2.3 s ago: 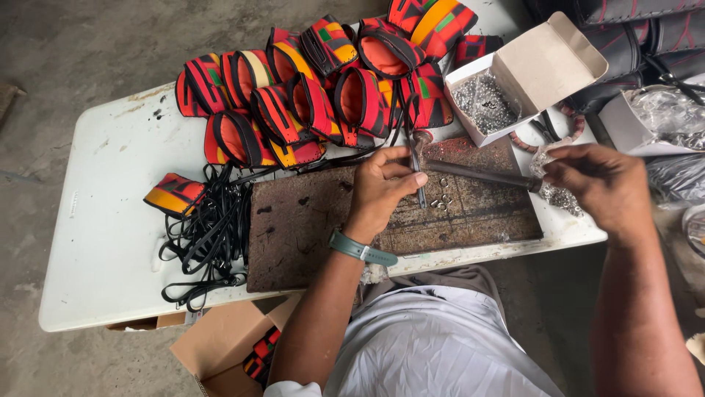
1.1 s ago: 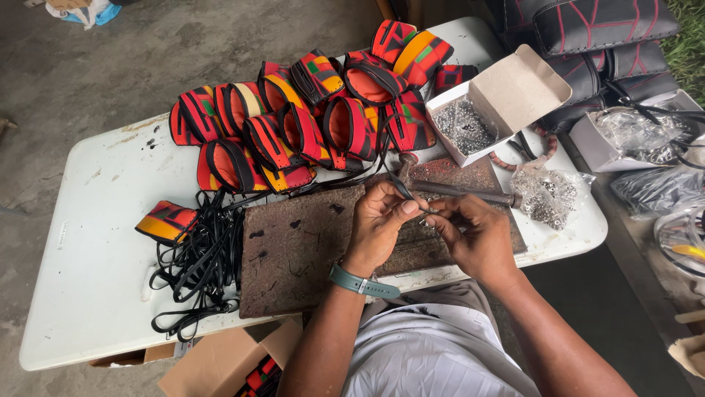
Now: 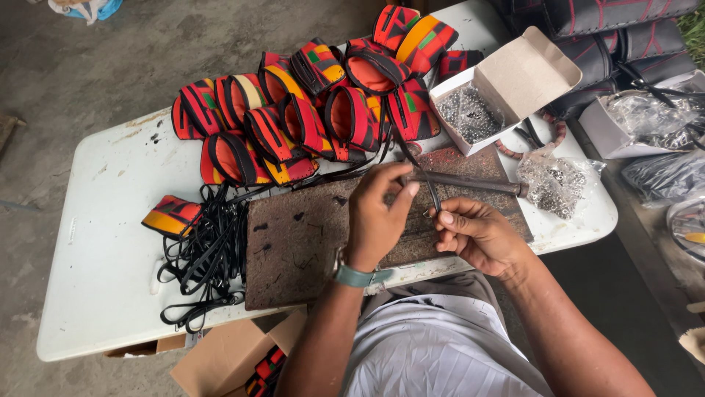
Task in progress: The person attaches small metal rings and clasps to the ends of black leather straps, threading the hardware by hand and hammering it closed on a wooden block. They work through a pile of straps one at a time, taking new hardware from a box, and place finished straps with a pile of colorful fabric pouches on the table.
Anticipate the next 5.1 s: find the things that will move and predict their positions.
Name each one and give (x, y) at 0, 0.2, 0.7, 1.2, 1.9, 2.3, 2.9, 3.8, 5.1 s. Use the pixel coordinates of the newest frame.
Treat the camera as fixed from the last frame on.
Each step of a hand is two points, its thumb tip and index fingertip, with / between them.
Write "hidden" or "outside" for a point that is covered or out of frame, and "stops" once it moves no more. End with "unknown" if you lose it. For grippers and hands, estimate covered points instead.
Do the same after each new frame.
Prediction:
black leather strap: (423, 176) (437, 212) (511, 195) (499, 163) (500, 164) (499, 152) (512, 150) (494, 161) (479, 160)
small metal ring: hidden hidden hidden hidden (443, 215) (429, 207) (437, 206) (450, 205) (441, 198)
left hand: (420, 191)/(420, 174) (424, 211)/(441, 195) (363, 177)/(368, 166) (446, 218)/(443, 220) (439, 217)/(439, 213) (433, 206)/(430, 203) (475, 237)/(473, 237) (445, 206)/(443, 202) (440, 211)/(437, 193)
right hand: (449, 216)/(437, 213) (453, 227)/(443, 222) (654, 250)/(635, 245) (478, 215)/(476, 208) (475, 204)/(476, 198) (471, 193)/(472, 187) (487, 183)/(488, 180) (474, 193)/(471, 188) (458, 192)/(453, 187)

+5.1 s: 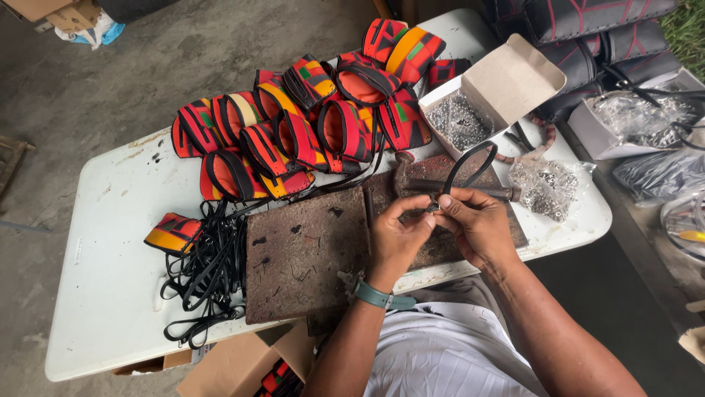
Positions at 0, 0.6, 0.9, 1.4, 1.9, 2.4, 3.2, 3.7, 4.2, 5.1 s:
black leather strap: (468, 168) (477, 176) (470, 174) (454, 151) (487, 175) (490, 168) (518, 195) (512, 187) (506, 180) (400, 218)
small metal ring: (433, 206) (436, 209) (435, 211) (433, 213) (430, 215) (426, 220) (441, 226) (443, 228) (441, 226) hidden
left hand: (432, 218)/(428, 202) (433, 218)/(432, 204) (430, 218)/(425, 208) (412, 211)/(405, 205) (423, 224)/(417, 206) (424, 226)/(419, 207) (430, 233)/(431, 219) (432, 233)/(430, 223) (437, 235)/(434, 225) (388, 225)/(380, 221)
right hand: (449, 199)/(445, 194) (451, 205)/(451, 199) (443, 210)/(440, 204) (446, 214)/(446, 206) (440, 228)/(445, 219) (435, 230)/(441, 219) (449, 238)/(458, 229) (455, 236)/(459, 229) (454, 231)/(476, 214) (524, 171)/(518, 161)

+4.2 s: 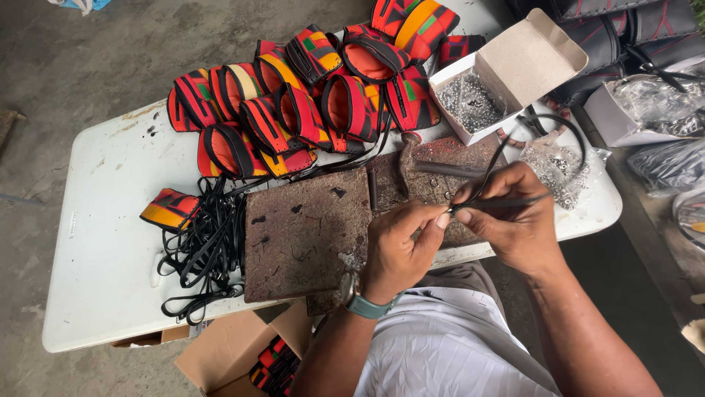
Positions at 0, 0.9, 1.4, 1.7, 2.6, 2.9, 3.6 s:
black leather strap: (523, 163) (406, 200) (478, 204) (475, 217) (475, 210) (501, 204) (482, 198)
left hand: (447, 219)/(445, 208) (394, 207)/(386, 203) (431, 230)/(431, 231) (421, 234)/(428, 227) (433, 244)/(433, 232) (427, 250)/(426, 226) (420, 257)/(426, 234)
right hand: (463, 215)/(488, 198) (539, 156)/(534, 144) (471, 97)/(472, 100) (468, 87)/(484, 99) (475, 153)/(454, 144) (437, 225)/(430, 211) (438, 228)/(433, 206)

